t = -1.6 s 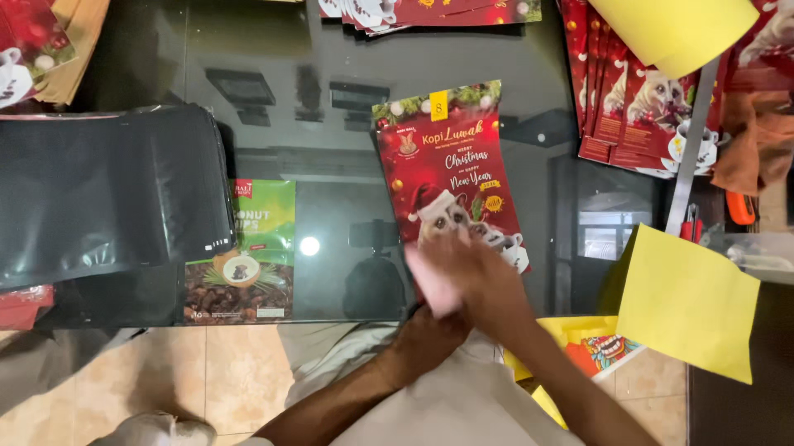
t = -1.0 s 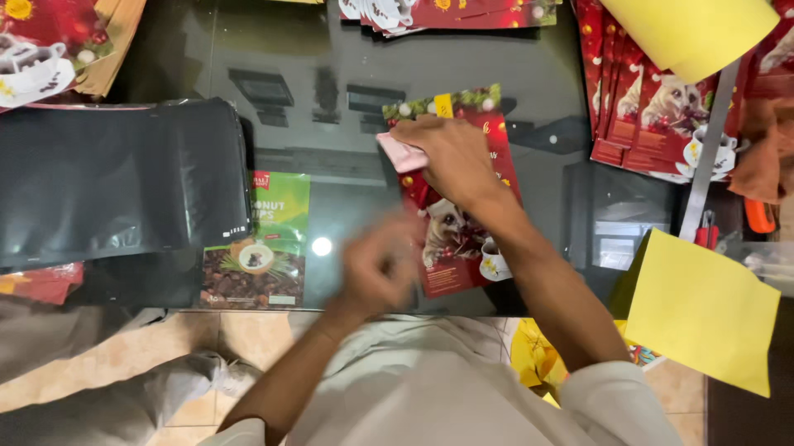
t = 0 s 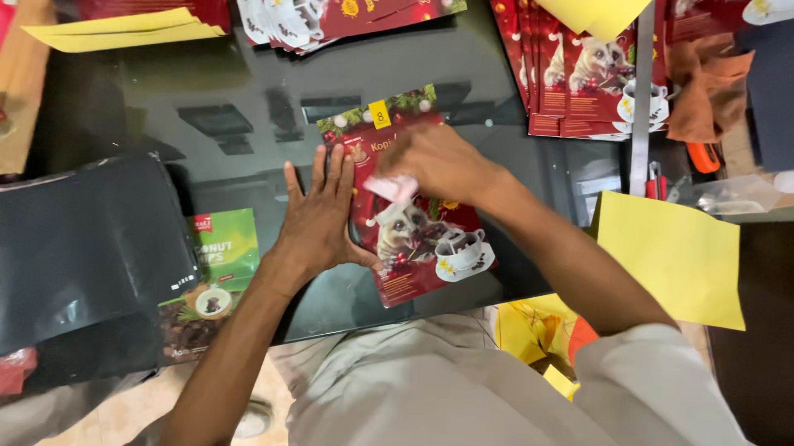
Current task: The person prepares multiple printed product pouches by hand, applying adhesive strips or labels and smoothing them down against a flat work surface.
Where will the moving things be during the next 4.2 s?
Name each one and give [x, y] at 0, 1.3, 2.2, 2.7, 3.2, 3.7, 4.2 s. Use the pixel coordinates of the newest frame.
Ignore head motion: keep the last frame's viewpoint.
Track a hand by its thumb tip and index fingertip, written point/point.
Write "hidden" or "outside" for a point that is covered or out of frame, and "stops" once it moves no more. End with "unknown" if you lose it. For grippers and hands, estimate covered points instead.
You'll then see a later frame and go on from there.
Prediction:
folded pink cloth pad: [392, 187] [434, 210] [397, 208] [457, 308] [499, 270] [443, 163] [550, 230]
black pouch with red Christmas front: [407, 198] [375, 224] [362, 231] [371, 237] [356, 246] [362, 247] [377, 243]
left hand: [381, 277]/[349, 159] [390, 339]/[403, 325] [424, 279]/[370, 179] [417, 293]/[386, 190] [452, 276]/[437, 185] [454, 279]/[431, 179] [474, 274]/[438, 174]
right hand: [394, 171]/[389, 181] [448, 219]/[430, 180] [403, 206]/[390, 192] [466, 308]/[447, 282] [486, 282]/[466, 254] [445, 160]/[432, 162] [521, 245]/[523, 205]

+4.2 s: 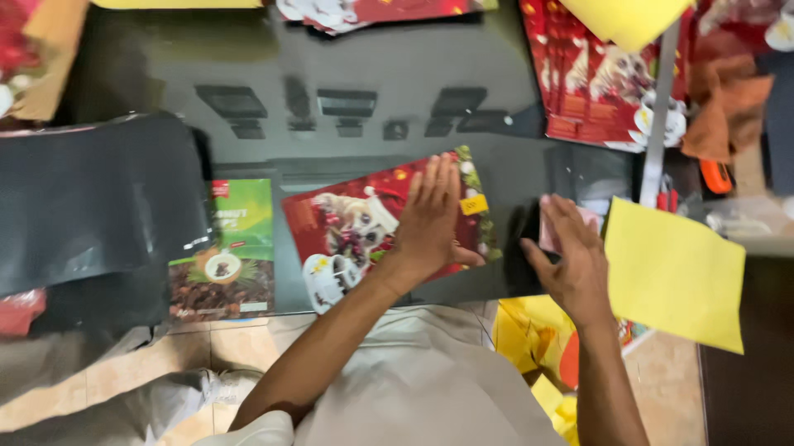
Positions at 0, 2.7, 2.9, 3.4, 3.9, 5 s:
black pouch with red Christmas front: [387, 229] [421, 202] [411, 166] stops
red back label with barcode: hidden hidden [436, 103] [429, 255] [473, 220] [450, 308]
right hand: [531, 243]/[537, 203] [430, 235]/[427, 187] [493, 174]/[504, 124] [495, 182]/[518, 154] [516, 210]/[509, 199] [434, 229]/[438, 225]

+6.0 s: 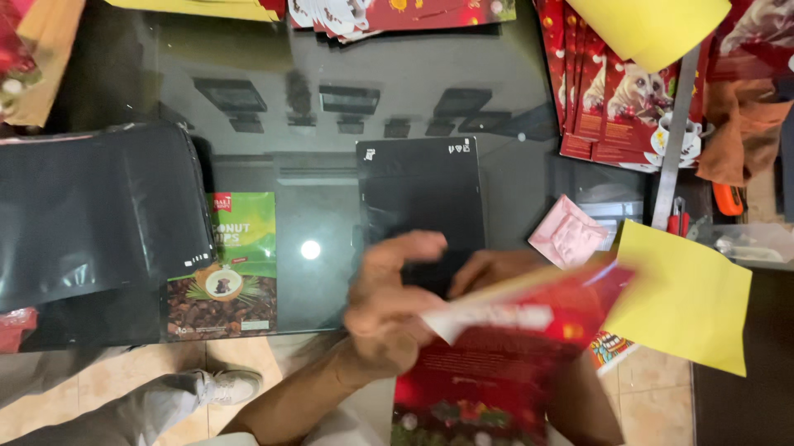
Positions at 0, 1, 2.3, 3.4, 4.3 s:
black pouch with red Christmas front: [421, 208] [421, 208] [421, 208] [448, 260] [507, 257]
red back label with barcode: [490, 353] [430, 224] [430, 225] [454, 251] [407, 261]
left hand: [432, 318]/[441, 305] [363, 149]/[363, 168] [360, 152]/[364, 171] [376, 308]/[370, 299] [440, 257]/[417, 201]
right hand: [534, 350]/[481, 298] [475, 156]/[472, 140] [477, 155]/[471, 142] [362, 200]/[391, 157] [447, 275]/[448, 264]

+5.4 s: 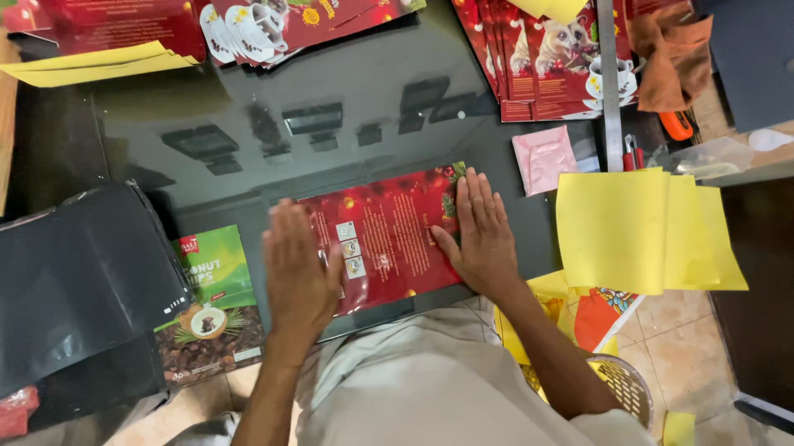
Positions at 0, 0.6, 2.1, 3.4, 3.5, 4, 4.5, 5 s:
folded pink cloth pad: [545, 160] [503, 247] [405, 289] [379, 286] [407, 332] [408, 238] [465, 274] [395, 134]
black pouch with red Christmas front: [382, 239] [357, 215] [405, 181] [394, 197] [398, 196] stops
red back label with barcode: [382, 239] [356, 215] [403, 181] [392, 198] [396, 196] stops
left hand: [342, 250]/[306, 207] [376, 328]/[365, 292] [436, 312]/[448, 300] [337, 188]/[349, 173] [347, 188]/[356, 170] [360, 225]/[358, 186] [460, 301]/[476, 285] [467, 308]/[489, 243]
right hand: [435, 226]/[460, 179] [516, 267]/[493, 218] [416, 270]/[399, 254] [388, 269]/[373, 264] [406, 321]/[399, 310] [409, 224]/[399, 237] [480, 267]/[459, 252] [419, 149]/[394, 137]

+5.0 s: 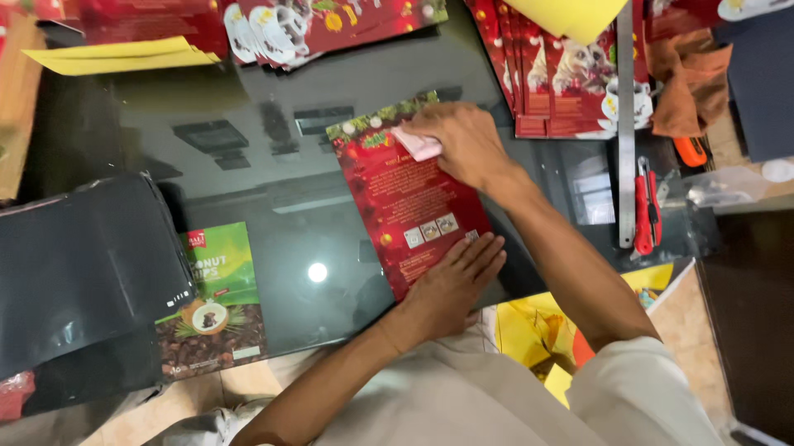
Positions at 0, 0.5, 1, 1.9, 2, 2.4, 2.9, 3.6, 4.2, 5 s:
folded pink cloth pad: [418, 142] [389, 150] [443, 273] [422, 269] [405, 244] [396, 239] [498, 247] [501, 197] [540, 246] [540, 246]
black pouch with red Christmas front: [413, 198] [410, 196] [391, 195] [363, 234] [360, 233] [350, 233] [361, 234] [354, 232] [394, 237] [415, 256]
red back label with barcode: [413, 198] [413, 200] [392, 196] [363, 238] [361, 237] [351, 234] [358, 236] [354, 235] [399, 234] [418, 256]
left hand: [477, 321]/[503, 258] [480, 317]/[507, 268] [366, 320]/[382, 307] [403, 275]/[366, 187] [403, 282]/[362, 189] [373, 256]/[342, 178] [462, 244]/[420, 165] [455, 247]/[410, 156] [481, 232]/[454, 161] [325, 297]/[331, 290]
right hand: [439, 159]/[415, 145] [406, 154]/[391, 136] [457, 273]/[437, 244] [420, 276]/[409, 252] [411, 250]/[394, 227] [400, 240]/[389, 223] [493, 260]/[464, 243] [453, 219]/[447, 214] [441, 191]/[440, 141] [541, 162]/[485, 164]

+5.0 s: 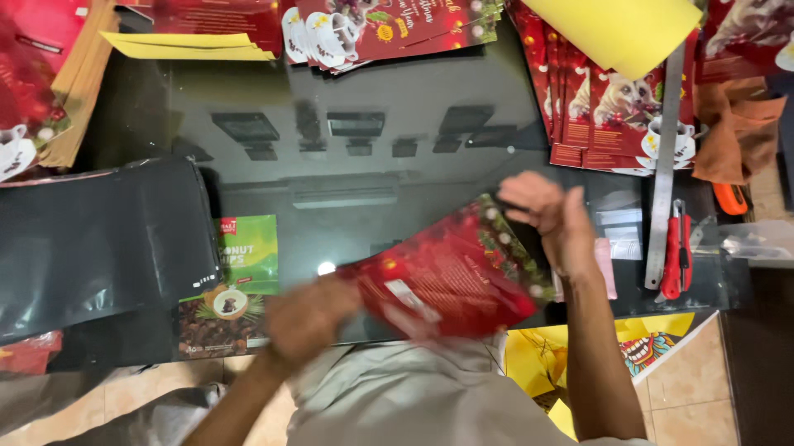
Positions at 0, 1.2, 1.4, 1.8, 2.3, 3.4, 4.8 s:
black pouch with red Christmas front: [440, 273] outside outside hidden hidden hidden hidden
plain black pouch: [99, 248] [285, 289] [328, 291] [398, 263] stops
red Christmas front label with yellow backing: [614, 27] [587, 13] [590, 11] [597, 30] [520, 208] [495, 236] [415, 361]
left hand: [345, 301]/[352, 295] [351, 314]/[335, 277] [403, 289]/[373, 250] [441, 212]/[396, 198] [359, 201]/[401, 202] [424, 293]/[382, 197] [424, 281]/[421, 264]
right hand: [575, 194]/[516, 188] [611, 73]/[605, 99] [609, 76]/[604, 107] [602, 82]/[616, 101] [536, 278]/[555, 253] [554, 197]/[558, 205] [432, 263]/[445, 266]

